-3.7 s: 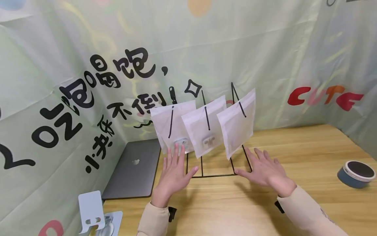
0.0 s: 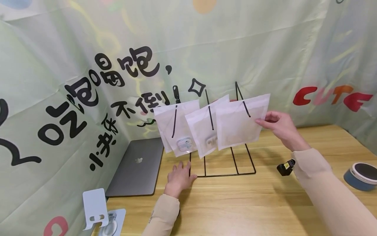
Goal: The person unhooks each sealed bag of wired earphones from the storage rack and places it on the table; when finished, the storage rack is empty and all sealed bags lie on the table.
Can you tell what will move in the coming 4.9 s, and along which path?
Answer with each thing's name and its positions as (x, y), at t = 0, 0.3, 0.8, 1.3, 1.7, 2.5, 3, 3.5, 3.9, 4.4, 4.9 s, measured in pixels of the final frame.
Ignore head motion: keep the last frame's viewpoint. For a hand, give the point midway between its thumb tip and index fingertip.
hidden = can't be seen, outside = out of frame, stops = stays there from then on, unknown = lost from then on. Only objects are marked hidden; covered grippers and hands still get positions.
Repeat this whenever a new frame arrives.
white sealed earphone bag: (241, 123) (243, 122) (247, 128) (251, 134) (252, 140) (282, 134) (320, 133) (298, 147) (289, 153) (284, 158) (279, 159)
right hand: (261, 120) (263, 122) (270, 131) (275, 136) (276, 141) (316, 136) (354, 128) (322, 142) (303, 144) (302, 150) (299, 153)

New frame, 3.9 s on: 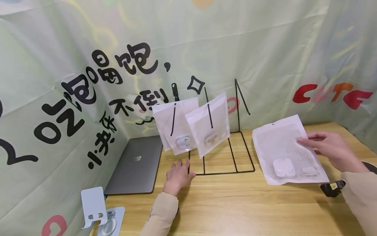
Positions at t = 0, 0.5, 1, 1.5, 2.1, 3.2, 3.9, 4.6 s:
white sealed earphone bag: (288, 151) (282, 156) (277, 157) (276, 157) (278, 153) stops
right hand: (302, 142) (301, 148) (298, 151) (298, 156) (291, 136) (228, 117) (229, 120) (232, 131)

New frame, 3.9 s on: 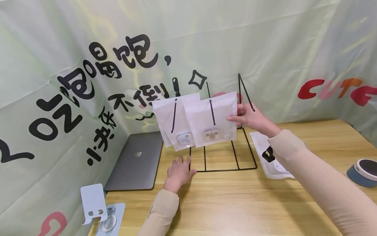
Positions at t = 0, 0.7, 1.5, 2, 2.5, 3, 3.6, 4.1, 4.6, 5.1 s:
white sealed earphone bag: (212, 120) (217, 127) (223, 149) (224, 174) (238, 187) (251, 202) (248, 208) (249, 207) stops
right hand: (231, 117) (235, 128) (241, 151) (254, 178) (260, 186) (269, 193) (270, 203) (271, 201) stops

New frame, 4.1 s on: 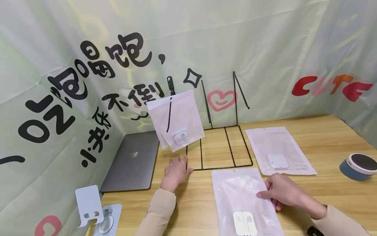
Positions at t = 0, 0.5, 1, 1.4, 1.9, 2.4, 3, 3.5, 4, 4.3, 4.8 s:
right hand: (267, 197) (269, 196) (268, 196) (270, 193) (261, 162) (251, 156) (250, 160) stops

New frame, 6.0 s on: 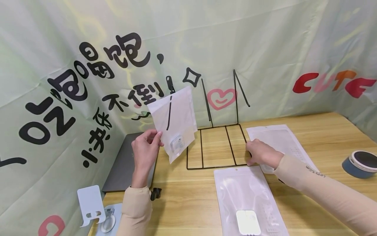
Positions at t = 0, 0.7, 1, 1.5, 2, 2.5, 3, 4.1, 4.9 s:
white sealed earphone bag: (173, 125) (169, 143) (168, 152) (165, 163) (170, 187) (177, 203) (176, 206) (169, 207) (168, 206)
left hand: (164, 133) (160, 146) (157, 156) (147, 168) (147, 182) (159, 191) (161, 196) (155, 196) (153, 196)

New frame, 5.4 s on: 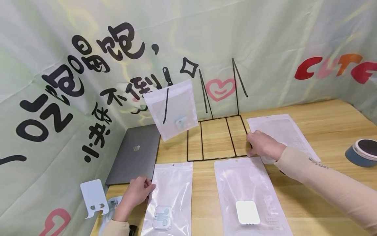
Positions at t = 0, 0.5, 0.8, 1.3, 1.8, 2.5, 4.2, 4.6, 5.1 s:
white sealed earphone bag: (172, 110) (172, 110) (172, 110) (172, 110) (173, 110) (172, 114) (226, 196) (260, 215) (292, 218)
left hand: (156, 189) (155, 191) (152, 174) (156, 120) (165, 114) (165, 117) (213, 198) (251, 218) (284, 218)

